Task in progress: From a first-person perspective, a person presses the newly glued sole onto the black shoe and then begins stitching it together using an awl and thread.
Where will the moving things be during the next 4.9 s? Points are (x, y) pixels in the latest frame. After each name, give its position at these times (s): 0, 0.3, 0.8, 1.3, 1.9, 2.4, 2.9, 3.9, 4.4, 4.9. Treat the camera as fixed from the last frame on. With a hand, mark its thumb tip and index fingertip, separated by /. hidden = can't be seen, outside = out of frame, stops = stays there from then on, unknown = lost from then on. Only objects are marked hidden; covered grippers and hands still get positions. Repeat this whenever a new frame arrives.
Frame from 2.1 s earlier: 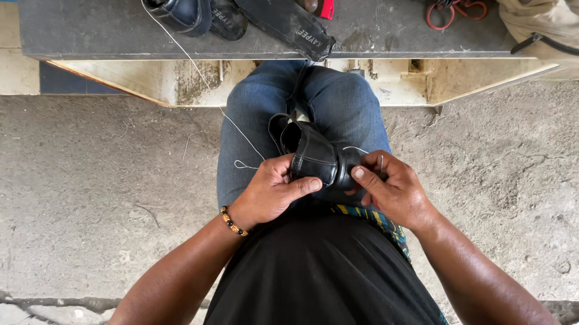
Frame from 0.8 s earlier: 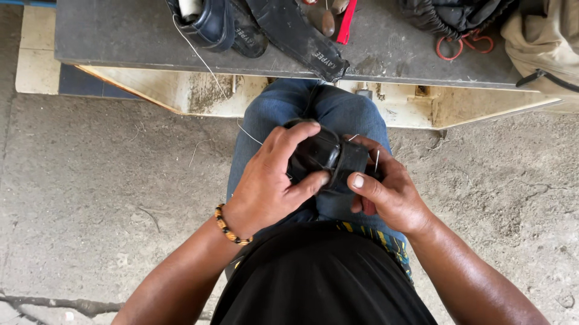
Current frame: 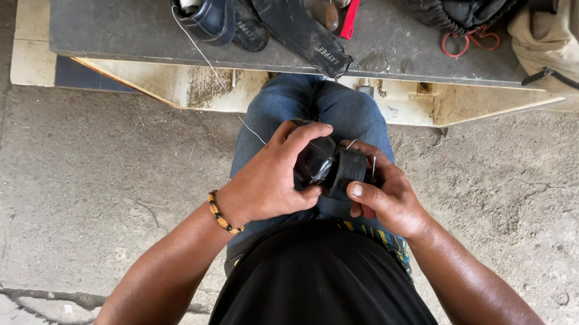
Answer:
black leather shoe: (324, 162) (318, 161) (317, 165) (324, 171) (323, 172) (319, 166) (320, 174) (327, 147) (324, 157) (322, 160)
red-handled stitching awl: (373, 181) (362, 185) (371, 182) (375, 191) (373, 202) (380, 216) (379, 209) (394, 150) (378, 190) (375, 190)
left hand: (316, 196)/(329, 132) (297, 178)/(316, 124) (317, 189)/(317, 151) (324, 198)/(326, 161) (327, 218)/(326, 201) (326, 219)/(326, 210) (332, 216)/(329, 203) (328, 158)/(325, 152) (332, 192)/(334, 181) (334, 198)/(332, 187)
right hand: (353, 190)/(347, 152) (335, 196)/(340, 157) (346, 192)/(345, 149) (347, 205)/(347, 154) (346, 223)/(352, 165) (355, 224)/(357, 215) (356, 217)/(359, 208) (393, 158)/(380, 150) (378, 203)/(365, 184) (375, 201)/(362, 183)

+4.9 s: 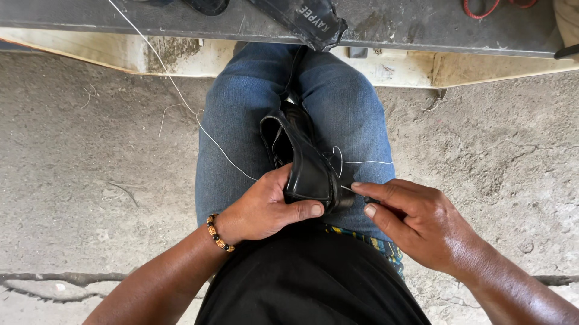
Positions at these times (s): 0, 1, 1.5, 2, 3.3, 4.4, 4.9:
red-handled stitching awl: (370, 200) (363, 199) hidden hidden (364, 185) (372, 180) (375, 184)
left hand: (322, 213)/(320, 195) (330, 211)/(323, 190) (328, 212)/(321, 185) (326, 212)/(317, 188) (319, 219)/(316, 184) (325, 207)/(319, 193) (327, 215)/(310, 186)
right hand: (369, 215)/(355, 191) (364, 205)/(345, 195) (352, 203)/(341, 196) (340, 205)/(347, 202) (357, 194)/(356, 185) (361, 197)/(358, 191) (359, 202)/(350, 194)

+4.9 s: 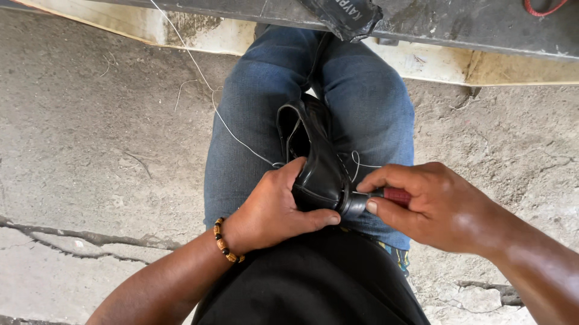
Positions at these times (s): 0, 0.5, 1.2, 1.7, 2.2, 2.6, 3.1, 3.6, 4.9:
black leather shoe: (319, 162) (323, 170) (347, 160) (337, 151) (335, 169) (327, 178) stops
red-handled stitching awl: (391, 194) (398, 191) (452, 125) (425, 132) (431, 155) (400, 206) (395, 211) (385, 210) (382, 214)
left hand: (336, 222)/(321, 188) (323, 213)/(312, 156) (352, 185)/(362, 127) (319, 173)/(345, 117) (322, 197)/(355, 152) (327, 247)/(352, 195) (343, 237)/(339, 216) (341, 233)/(334, 222) (338, 225)/(334, 215)
right hand: (371, 210)/(363, 201) (378, 205)/(363, 194) (412, 209)/(484, 79) (376, 194)/(425, 124) (411, 183)/(416, 159) (378, 222)/(367, 204) (376, 228)/(364, 214) (389, 218)/(368, 213) (364, 223)/(364, 212)

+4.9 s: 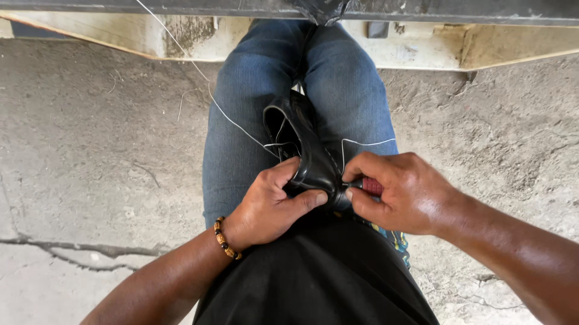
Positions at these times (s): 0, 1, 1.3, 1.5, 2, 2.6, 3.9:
black leather shoe: (312, 158) (315, 163) (315, 163) (315, 163) (315, 163) (317, 165) (289, 177)
red-handled stitching awl: (369, 186) (380, 181) (387, 181) (387, 181) (380, 182) (368, 186) (377, 185)
white thread: (231, 122) (222, 121) (219, 115) (212, 113) (218, 124) (248, 106) (258, 142)
left hand: (326, 200)/(322, 192) (302, 177)/(307, 170) (297, 164)/(299, 146) (299, 162)/(305, 141) (266, 195)/(273, 204) (299, 190)/(315, 198) (232, 135)/(225, 141)
right hand: (352, 196)/(351, 186) (364, 199)/(363, 178) (370, 197)/(370, 183) (368, 197)/(367, 182) (365, 199)/(361, 178) (355, 205)/(360, 184) (368, 199)/(366, 185)

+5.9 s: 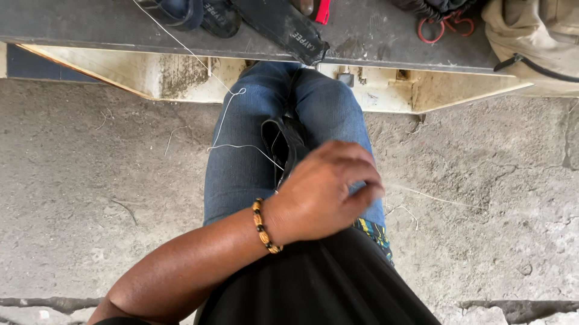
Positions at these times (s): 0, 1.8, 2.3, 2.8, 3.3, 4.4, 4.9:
black leather shoe: (289, 144) (323, 181) (324, 185) (303, 166) (307, 165) (308, 152) (312, 150)
red-handled stitching awl: hidden hidden (367, 169) (399, 195) (366, 181) (366, 161) (366, 161)
white thread: (249, 146) (251, 140) (248, 143) (236, 146) (258, 125) (247, 144) (221, 126)
left hand: (377, 192)/(373, 193) (328, 175)/(325, 178) (331, 182)/(330, 172) (285, 184)/(287, 181) (281, 182)/(290, 175) (201, 150)/(197, 143) (279, 158)/(270, 170)

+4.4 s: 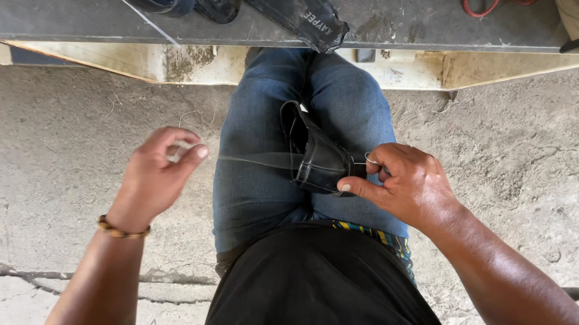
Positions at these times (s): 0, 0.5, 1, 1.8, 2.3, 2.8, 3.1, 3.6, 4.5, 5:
black leather shoe: (318, 158) (323, 155) (323, 154) (318, 158) (325, 149) (317, 142) (312, 140) (318, 139) (323, 134) (320, 132)
red-handled stitching awl: (385, 170) (385, 169) (401, 168) (429, 166) (399, 175) (382, 163) (370, 173) (377, 155) (400, 97) (376, 106)
white thread: (249, 159) (215, 147) (259, 120) (257, 122) (244, 115) (244, 115) (244, 115) (244, 115) (241, 112) (239, 104)
left hand: (202, 157)/(197, 149) (285, 172)/(276, 182) (297, 170)/(295, 175) (264, 152)/(259, 143) (328, 181)/(326, 165) (328, 174)/(322, 152) (324, 174)/(317, 141) (330, 172)/(328, 146) (330, 166)/(328, 151) (325, 157)/(323, 149)
right hand: (343, 185)/(375, 177) (343, 186)/(373, 176) (327, 197)/(378, 177) (384, 167)/(394, 155) (359, 178)/(360, 143) (354, 167)/(351, 132) (351, 160)/(344, 124) (356, 163)/(348, 126) (387, 103)/(382, 95) (375, 112)/(363, 102)

